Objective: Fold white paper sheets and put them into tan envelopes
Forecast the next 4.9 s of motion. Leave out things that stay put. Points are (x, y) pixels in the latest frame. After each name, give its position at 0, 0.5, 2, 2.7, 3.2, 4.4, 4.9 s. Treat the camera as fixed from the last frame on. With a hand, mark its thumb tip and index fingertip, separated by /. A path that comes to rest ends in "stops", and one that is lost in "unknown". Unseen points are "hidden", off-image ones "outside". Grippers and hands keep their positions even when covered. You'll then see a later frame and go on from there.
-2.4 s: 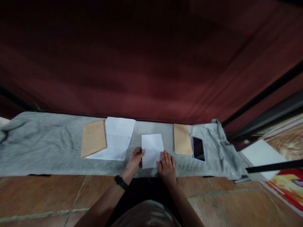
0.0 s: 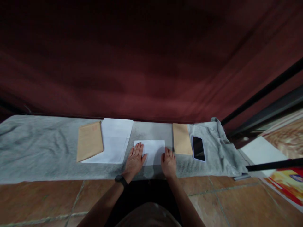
left hand: (145, 155)/(143, 145) (145, 156)/(143, 146) (146, 157)/(144, 147) (148, 158)/(144, 147) (148, 158)/(145, 146) (161, 147)/(162, 140) (155, 167)/(160, 159)
right hand: (164, 155)/(165, 148) (166, 159)/(165, 154) (152, 151)/(155, 143) (160, 159)/(167, 149) (152, 164)/(158, 154) (159, 166)/(164, 156) (159, 166)/(164, 156)

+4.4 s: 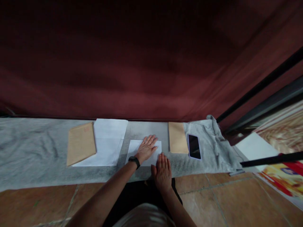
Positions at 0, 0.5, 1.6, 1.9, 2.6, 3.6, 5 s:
left hand: (156, 147)/(157, 140) (151, 168)/(156, 160) (145, 180)/(150, 167) (143, 166)/(142, 154) (141, 151)/(137, 141) (139, 152)/(136, 143) (148, 174)/(150, 162)
right hand: (154, 166)/(159, 156) (154, 167)/(159, 156) (154, 151)/(157, 143) (155, 152)/(158, 143) (155, 152)/(158, 143) (145, 158)/(148, 148) (147, 168)/(148, 157)

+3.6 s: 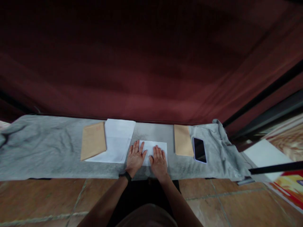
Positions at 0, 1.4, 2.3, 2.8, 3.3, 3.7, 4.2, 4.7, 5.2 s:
folded white paper sheet: (151, 153) (151, 153) (151, 154) (151, 154) (149, 159) (149, 154) (151, 155) (153, 151) (153, 152)
left hand: (146, 151)/(143, 143) (153, 173)/(156, 162) (140, 177)/(142, 164) (148, 145)/(151, 140) (147, 146)/(146, 146) (145, 148)/(141, 149) (145, 154)/(143, 154) (144, 149)/(144, 145) (155, 169)/(153, 156)
right hand: (151, 157)/(154, 148) (153, 167)/(154, 156) (160, 171)/(162, 160) (161, 170)/(164, 160) (162, 170)/(164, 160) (172, 164)/(171, 154) (159, 167)/(160, 157) stops

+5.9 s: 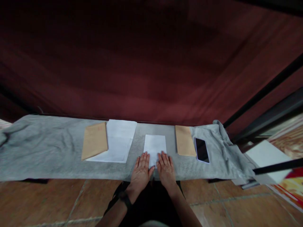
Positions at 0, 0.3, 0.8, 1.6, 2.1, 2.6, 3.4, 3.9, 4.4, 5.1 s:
left hand: (152, 167)/(149, 156) (156, 164)/(154, 153) (152, 158)/(151, 148) (162, 145)/(161, 139) (151, 144)/(150, 137) (150, 143)/(148, 137) (140, 144)/(144, 146) (145, 153)/(144, 150) (150, 149)/(150, 145) (159, 157)/(159, 149)
right hand: (158, 164)/(158, 154) (160, 164)/(159, 154) (159, 159)/(159, 151) (158, 151)/(158, 143) (161, 148)/(160, 142) (165, 139)/(163, 140) (158, 161)/(153, 158) (166, 162)/(161, 153) (165, 157)/(161, 149) (161, 158)/(160, 149)

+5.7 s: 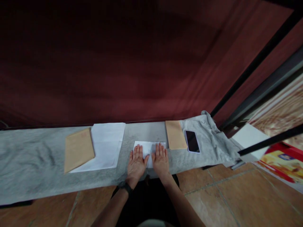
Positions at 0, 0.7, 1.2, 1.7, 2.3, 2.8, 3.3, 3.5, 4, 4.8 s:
left hand: (147, 157)/(141, 147) (151, 155)/(148, 145) (146, 152)/(142, 144) (143, 154)/(138, 145) (141, 155)/(134, 148) (144, 168)/(145, 159) (142, 167)/(144, 159) (144, 167)/(146, 158) (144, 171)/(143, 159) (148, 155)/(149, 146)
right hand: (154, 155)/(157, 146) (156, 153)/(160, 144) (156, 153)/(160, 144) (153, 155)/(156, 146) (158, 167)/(160, 155) (162, 167)/(160, 159) (164, 167)/(158, 160) (163, 166)/(158, 159) (154, 164)/(155, 154) (149, 153)/(149, 146)

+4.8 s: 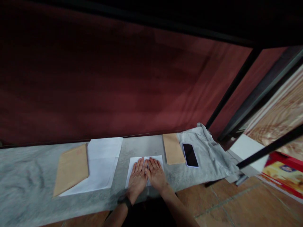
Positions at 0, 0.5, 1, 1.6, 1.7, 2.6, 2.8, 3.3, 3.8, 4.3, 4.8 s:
left hand: (145, 172)/(147, 162) (143, 168)/(137, 159) (147, 168)/(147, 159) (146, 168)/(147, 159) (146, 168)/(145, 159) (146, 191)/(146, 177) (146, 193)/(146, 179) (146, 196)/(145, 180) (147, 189)/(145, 175) (145, 168)/(144, 159) (141, 171)/(140, 161)
right hand: (147, 169)/(147, 162) (152, 166)/(156, 157) (152, 166)/(156, 157) (149, 170)/(152, 161) (151, 172)/(154, 162) (154, 174)/(156, 164) (154, 174)/(156, 164) (150, 189)/(151, 176) (157, 191)/(157, 177) (157, 191)/(158, 178) (146, 170)/(147, 161)

